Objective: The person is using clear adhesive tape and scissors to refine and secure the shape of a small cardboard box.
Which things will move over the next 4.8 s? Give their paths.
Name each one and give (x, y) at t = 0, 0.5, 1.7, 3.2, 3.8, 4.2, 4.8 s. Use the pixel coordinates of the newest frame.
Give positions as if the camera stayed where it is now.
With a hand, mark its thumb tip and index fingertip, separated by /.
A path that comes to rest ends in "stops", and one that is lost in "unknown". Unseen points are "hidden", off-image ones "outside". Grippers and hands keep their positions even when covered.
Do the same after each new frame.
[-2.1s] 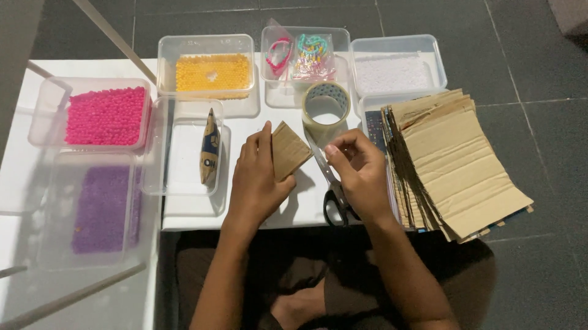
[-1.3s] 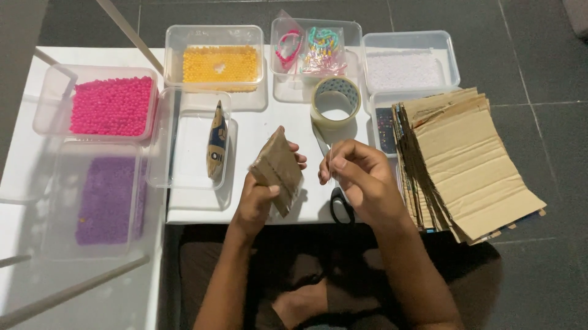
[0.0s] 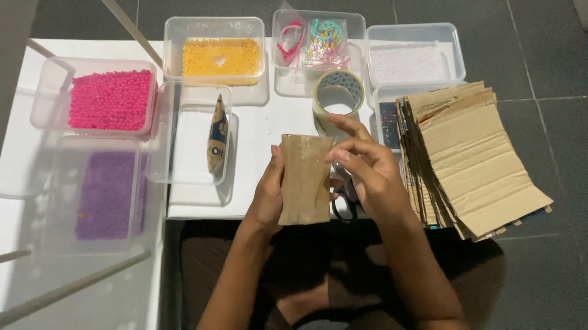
short strip of clear tape: (329, 159) (319, 163) (316, 163) (324, 157) (319, 156) (317, 156) (314, 155)
left hand: (272, 146)/(312, 137) (278, 150)/(309, 143) (295, 154)/(321, 165) (320, 162)/(321, 171) (315, 157)/(319, 171) (310, 156)/(314, 170) (308, 159)/(318, 157)
right hand: (336, 155)/(326, 162) (324, 163)/(313, 170) (352, 138)/(316, 169) (336, 152)/(316, 175) (332, 154)/(311, 175) (331, 155)/(309, 175) (314, 162)/(321, 158)

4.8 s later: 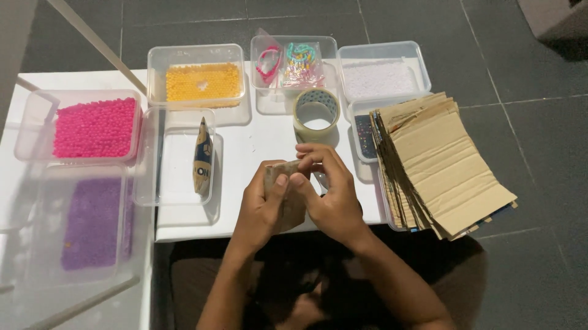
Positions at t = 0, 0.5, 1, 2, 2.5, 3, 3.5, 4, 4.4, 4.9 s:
small folded cardboard box: (287, 195) (291, 197) (291, 198) (289, 197) (295, 188) (273, 179) stops
roll of clear tape: (316, 115) (316, 115) (316, 115) (316, 115) (316, 115) (316, 115) (313, 116) (304, 116) (294, 130) (295, 131)
left hand: (285, 172)/(296, 170) (282, 174)/(303, 174) (279, 174)/(298, 184) (267, 164)/(287, 190) (291, 178)/(294, 167) (260, 164)/(267, 154) (272, 166)/(239, 142) (270, 164)/(254, 138) (269, 140)/(264, 113) (263, 137)/(263, 137)
right hand: (290, 174)/(297, 170) (286, 174)/(303, 177) (294, 170)/(297, 162) (292, 169)/(299, 156) (306, 161)/(312, 146) (326, 147)/(312, 138) (320, 155)/(311, 129) (323, 142)/(320, 140) (318, 155)/(314, 150) (317, 157)/(313, 153)

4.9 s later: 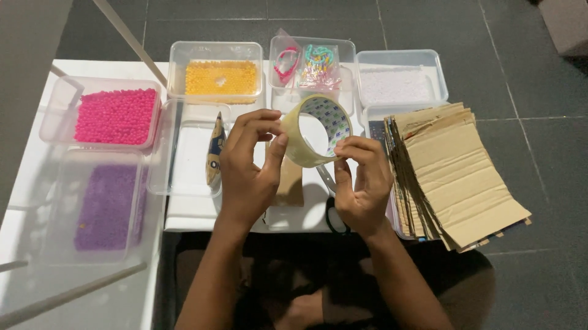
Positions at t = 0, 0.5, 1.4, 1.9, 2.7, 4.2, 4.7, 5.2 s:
roll of clear tape: (317, 129) (323, 142) (328, 144) (329, 143) (332, 142) (298, 103) (276, 86) (301, 102)
black-handled scissors: (334, 190) (334, 190) (334, 190) (334, 190) (334, 190) (328, 181) (337, 160) (307, 214)
left hand: (285, 133)/(284, 133) (285, 136)/(284, 145) (281, 152)/(285, 161) (283, 149)/(287, 157) (285, 151)/(290, 162) (252, 118)/(260, 123) (230, 111)/(242, 111) (247, 120)/(256, 122)
right hand: (336, 157)/(333, 152) (314, 179)/(344, 111) (324, 169)/(344, 113) (326, 160)/(341, 117) (333, 143)/(339, 121) (342, 202)/(334, 168) (342, 180)/(347, 134) (309, 239)/(303, 213)

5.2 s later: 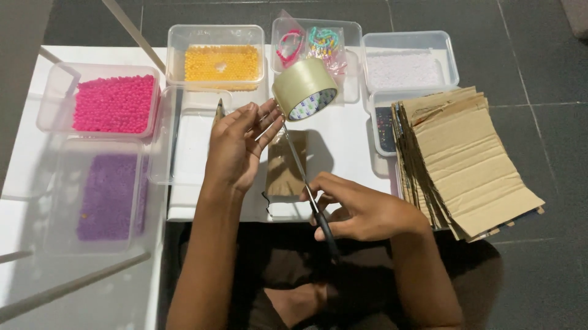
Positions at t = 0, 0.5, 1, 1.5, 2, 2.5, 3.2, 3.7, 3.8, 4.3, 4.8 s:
roll of clear tape: (305, 89) (323, 100) (346, 113) (347, 113) (346, 113) (345, 113) (330, 123) (340, 112) stops
black-handled scissors: (313, 204) (317, 196) (328, 176) (331, 170) (328, 172) (324, 181) (323, 180) (332, 172) (332, 171) stops
short strip of clear tape: hidden hidden hidden hidden (306, 126) (296, 127) (280, 131) (279, 144) (279, 151) (285, 172) (284, 173)
left hand: (249, 108)/(258, 111) (267, 109)/(277, 116) (293, 115)/(301, 126) (296, 113)/(303, 124) (296, 115)/(305, 125) (285, 117)/(287, 122) (269, 122)/(269, 129) (274, 140)/(277, 145) (276, 151)/(278, 155) (275, 171)/(280, 175) (273, 171)/(276, 173)
right hand: (314, 230)/(307, 203) (316, 222)/(310, 201) (327, 191)/(320, 180) (329, 180)/(322, 176) (327, 184)/(321, 176) (320, 200)/(321, 181) (319, 202)/(326, 181) (329, 190)/(341, 173) (329, 194)/(342, 176) (298, 172)/(299, 171) (295, 174)/(295, 176)

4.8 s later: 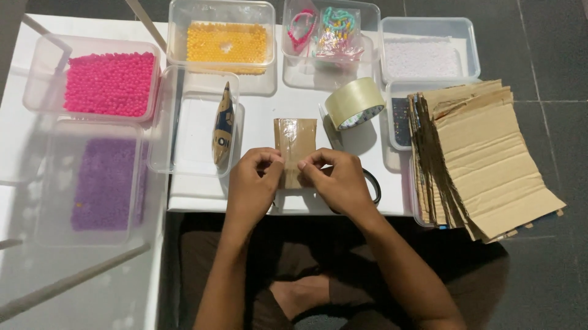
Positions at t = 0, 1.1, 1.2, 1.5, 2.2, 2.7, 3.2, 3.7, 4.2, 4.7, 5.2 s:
left hand: (281, 164)/(283, 166) (280, 157)/(278, 162) (279, 157)/(278, 162) (280, 157)/(278, 162) (280, 155)/(277, 161) (277, 151)/(273, 162) (280, 147)/(269, 142) (280, 150)/(271, 144) (282, 162)/(287, 134) (287, 160)/(273, 130) (286, 167)/(274, 130)
right hand: (302, 167)/(302, 169) (307, 157)/(305, 161) (306, 157)/(305, 162) (303, 157)/(305, 160) (300, 157)/(307, 161) (302, 156)/(298, 148) (303, 157)/(296, 140) (301, 163)/(303, 136) (303, 163)/(291, 141) (303, 164)/(293, 145) (299, 162)/(302, 152)

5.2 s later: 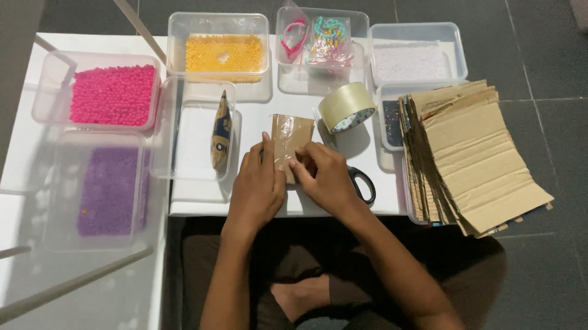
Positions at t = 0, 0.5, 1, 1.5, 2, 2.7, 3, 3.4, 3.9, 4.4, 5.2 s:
roll of clear tape: (346, 107) (346, 107) (342, 108) (332, 136) (313, 131) (329, 141) (335, 146) (336, 143) (334, 140) (328, 142) (333, 150)
left hand: (281, 169)/(269, 134) (291, 170)/(285, 137) (282, 166)/(266, 140) (324, 174)/(295, 111) (319, 163)/(273, 103) (316, 155)/(303, 131) (316, 157)/(300, 142) (304, 145)/(302, 140) (298, 136)/(300, 140) (288, 139)/(292, 140) (288, 148)/(295, 157)
right hand: (293, 163)/(296, 154) (333, 143)/(337, 117) (342, 141)/(355, 96) (343, 160)/(371, 102) (343, 163)/(350, 102) (335, 169)/(348, 102) (339, 173)/(348, 103) (332, 167)/(350, 99) (322, 165)/(353, 101) (314, 164)/(355, 104) (335, 157)/(346, 112)

